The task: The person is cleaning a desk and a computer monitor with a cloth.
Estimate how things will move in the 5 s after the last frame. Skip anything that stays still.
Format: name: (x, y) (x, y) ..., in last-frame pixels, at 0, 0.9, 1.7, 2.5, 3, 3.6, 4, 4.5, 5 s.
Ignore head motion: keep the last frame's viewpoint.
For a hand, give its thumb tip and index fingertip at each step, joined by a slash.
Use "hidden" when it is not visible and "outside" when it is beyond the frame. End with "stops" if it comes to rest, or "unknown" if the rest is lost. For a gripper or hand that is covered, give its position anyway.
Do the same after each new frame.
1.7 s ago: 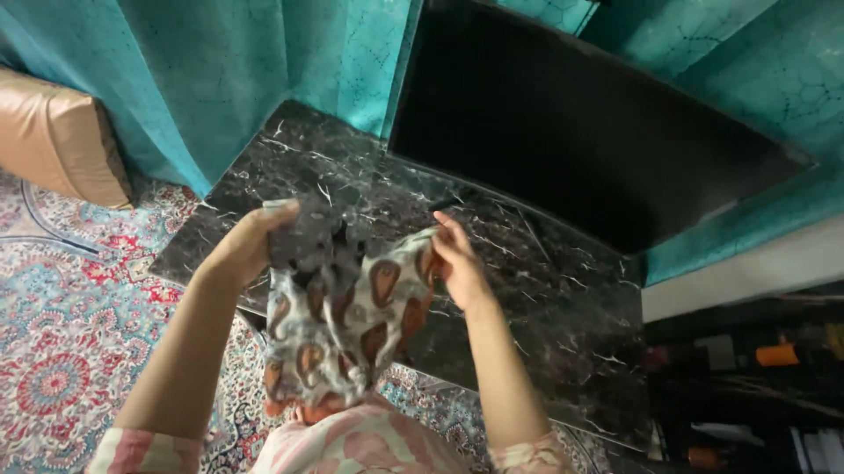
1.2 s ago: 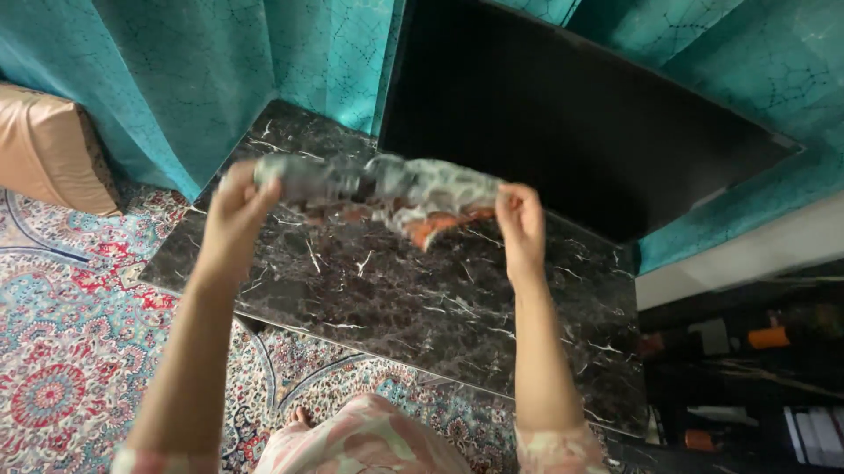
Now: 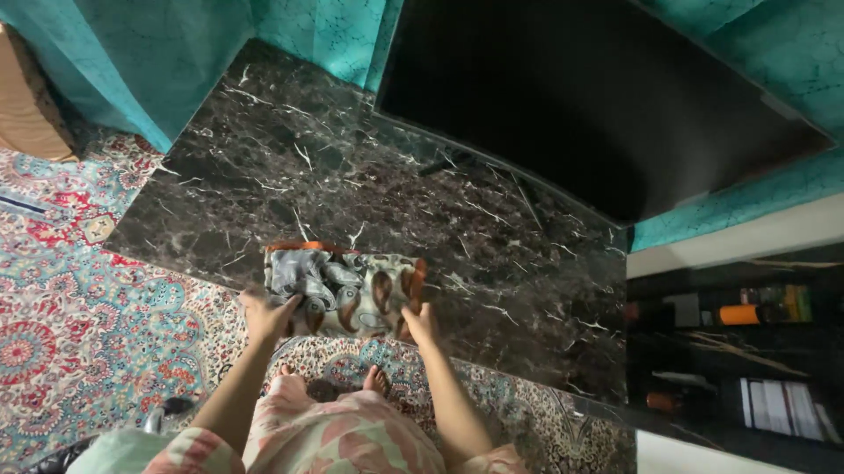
grey and orange patterned cloth: (346, 290) (389, 281) (386, 284) (409, 291) (401, 299) (428, 263) (543, 237) (493, 233) (460, 183)
left hand: (297, 297)/(252, 290) (387, 333)/(390, 298) (395, 287)/(352, 252) (404, 281)/(407, 261) (380, 286)/(386, 275) (339, 299)/(328, 292) (400, 311)/(373, 253) (416, 293)/(365, 247) (415, 303)/(368, 251)
right hand: (405, 306)/(421, 301) (393, 310)/(386, 290) (361, 361)/(362, 316) (423, 271)/(422, 265) (416, 294)/(415, 260) (417, 284)/(419, 260) (533, 245)/(539, 240) (492, 233)/(499, 242) (458, 179)/(460, 190)

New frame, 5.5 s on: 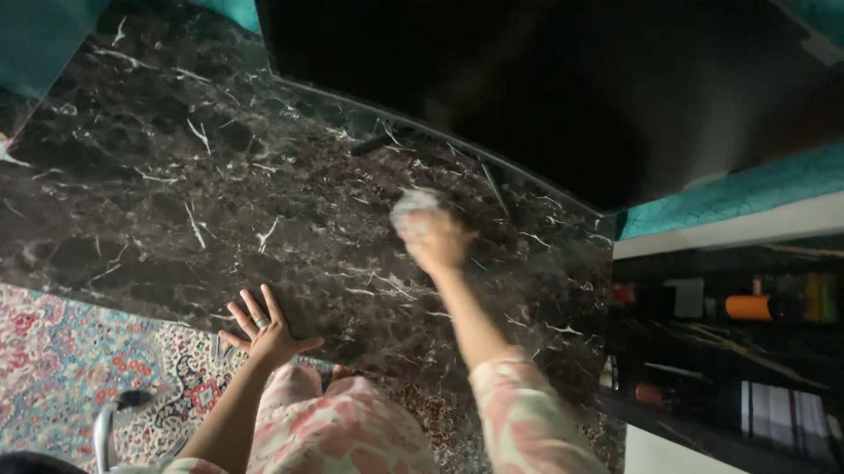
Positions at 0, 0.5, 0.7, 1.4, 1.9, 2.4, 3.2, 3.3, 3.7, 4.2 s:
grey and orange patterned cloth: (419, 213) (359, 295) (362, 321) (375, 328) (568, 316) (602, 207) (483, 166) (479, 167) (562, 203) (531, 223)
left hand: (325, 345)/(260, 286) (322, 339)/(258, 283) (320, 336)/(256, 280) (318, 326)/(250, 273) (397, 389)/(358, 346) (508, 327)/(465, 277) (514, 335)/(469, 278) (520, 332)/(471, 277) stops
right hand: (403, 232)/(409, 221) (343, 324)/(356, 296) (345, 342)/(360, 326) (365, 352)/(375, 327) (553, 334)/(571, 317) (599, 210)/(608, 201) (477, 158)/(474, 155) (476, 174)/(471, 165) (566, 216)/(564, 202) (528, 243)/(523, 229)

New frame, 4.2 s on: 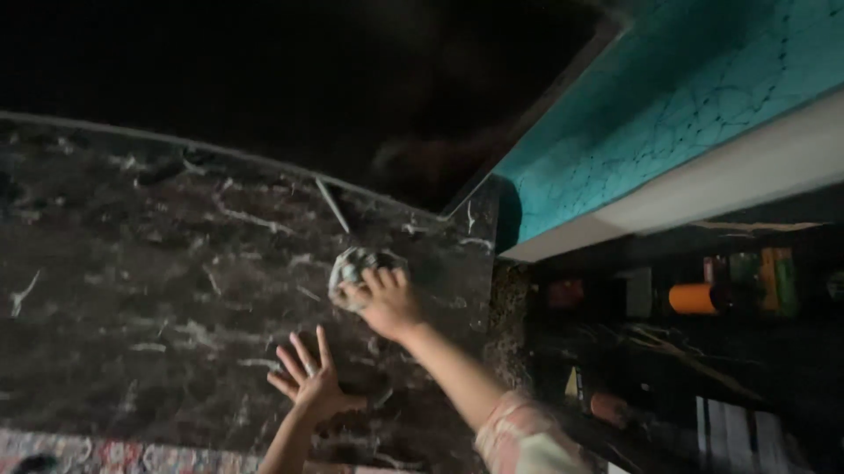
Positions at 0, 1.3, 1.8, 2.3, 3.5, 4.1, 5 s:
grey and orange patterned cloth: (361, 274) (427, 267) (462, 371) (389, 360) (278, 174) (155, 278) (223, 357)
left hand: (365, 411)/(315, 334) (356, 433)/(305, 356) (353, 421)/(300, 347) (332, 418)/(295, 350) (218, 375)/(157, 330) (218, 376)/(154, 329) (211, 397)/(141, 336)
right hand: (361, 298)/(346, 282) (421, 285)/(426, 265) (453, 390)/(459, 373) (386, 390)/(386, 363) (274, 181)/(279, 167) (163, 301)/(152, 277) (226, 391)/(219, 368)

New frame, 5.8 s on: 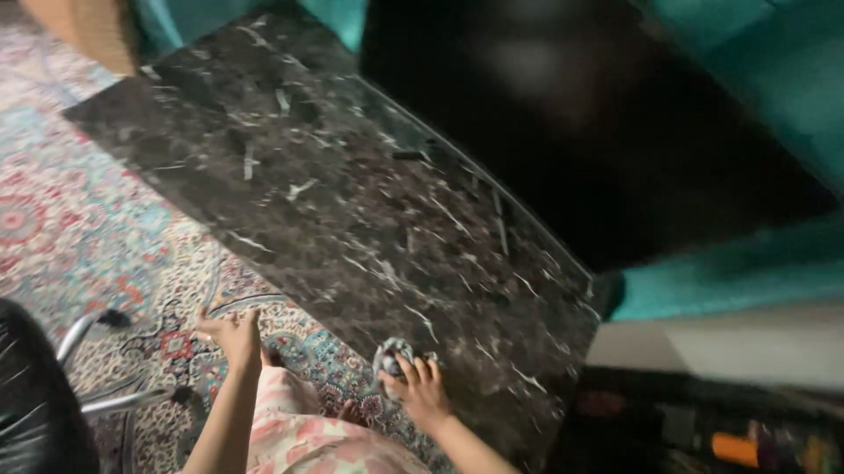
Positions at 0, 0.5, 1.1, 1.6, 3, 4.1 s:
grey and orange patterned cloth: (397, 362) (236, 249) (110, 152) (346, 177) (296, 44) (244, 104)
left hand: (256, 309)/(204, 305) (120, 305)/(80, 307) (66, 290)/(69, 285) (113, 209)/(93, 188) (171, 184)/(177, 165) (179, 205)/(168, 144)
right hand: (405, 390)/(382, 373) (241, 279)/(217, 257) (110, 186)/(91, 153) (330, 183)/(347, 178) (283, 51)/(292, 39) (234, 116)/(236, 102)

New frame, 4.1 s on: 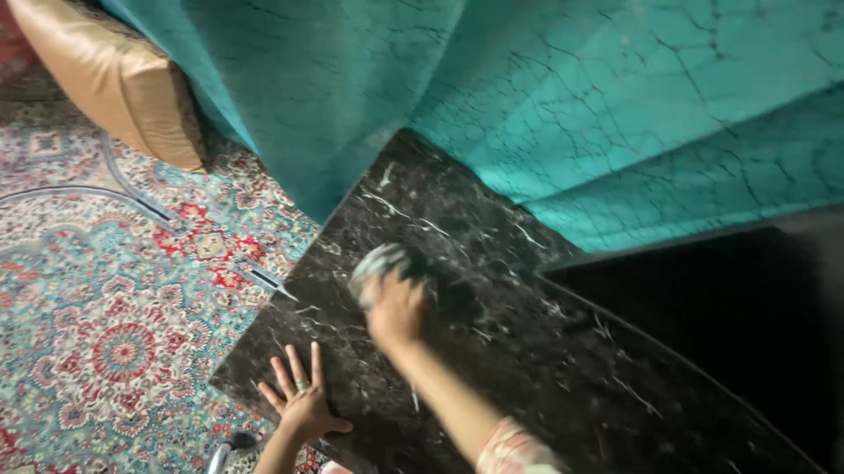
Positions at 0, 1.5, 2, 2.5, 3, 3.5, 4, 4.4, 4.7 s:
grey and orange patterned cloth: (386, 273) (370, 160) (240, 349) (200, 327) (330, 216) (462, 200) (410, 376) (510, 375) (400, 422)
left hand: (349, 434)/(311, 345) (314, 396)/(314, 360) (347, 440)/(309, 353) (353, 428)/(314, 341) (355, 432)/(316, 346) (350, 421)/(313, 338) (339, 412)/(301, 335) (331, 420)/(274, 394) (366, 436)/(350, 391)
right hand: (378, 293)/(376, 271) (347, 193)/(361, 184) (237, 363)/(234, 372) (193, 303)/(175, 306) (328, 228)/(320, 211) (455, 215)/(461, 202) (410, 390)/(419, 390) (506, 372)/(507, 382) (397, 447)/(402, 424)

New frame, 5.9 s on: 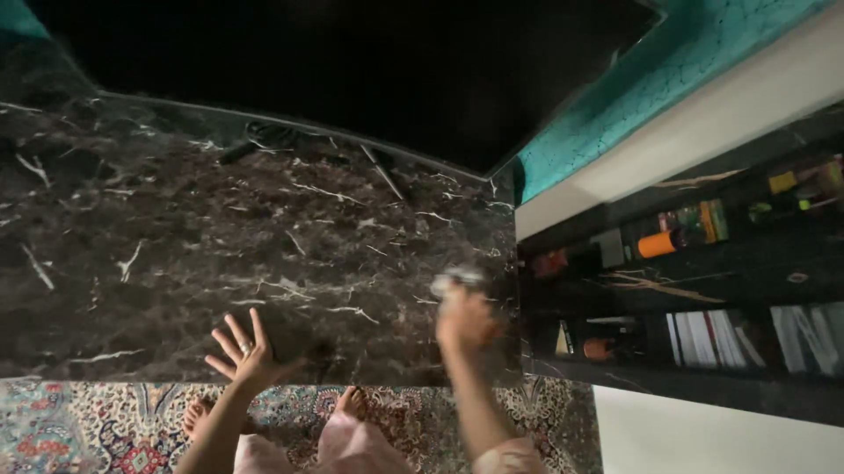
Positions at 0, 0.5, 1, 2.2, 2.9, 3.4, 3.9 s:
grey and orange patterned cloth: (459, 286) (336, 271) (262, 186) (382, 342) (498, 222) (512, 207) (526, 352)
left hand: (307, 363)/(251, 310) (312, 371)/(254, 315) (329, 376)/(267, 318) (313, 382)/(252, 326) (424, 382)/(370, 357) (478, 368)/(411, 350) (480, 361)/(412, 338)
right hand: (453, 302)/(458, 295) (339, 285)/(350, 275) (262, 210)/(255, 188) (396, 363)/(385, 342) (491, 221)/(504, 208) (509, 194)/(492, 201) (514, 342)/(503, 346)

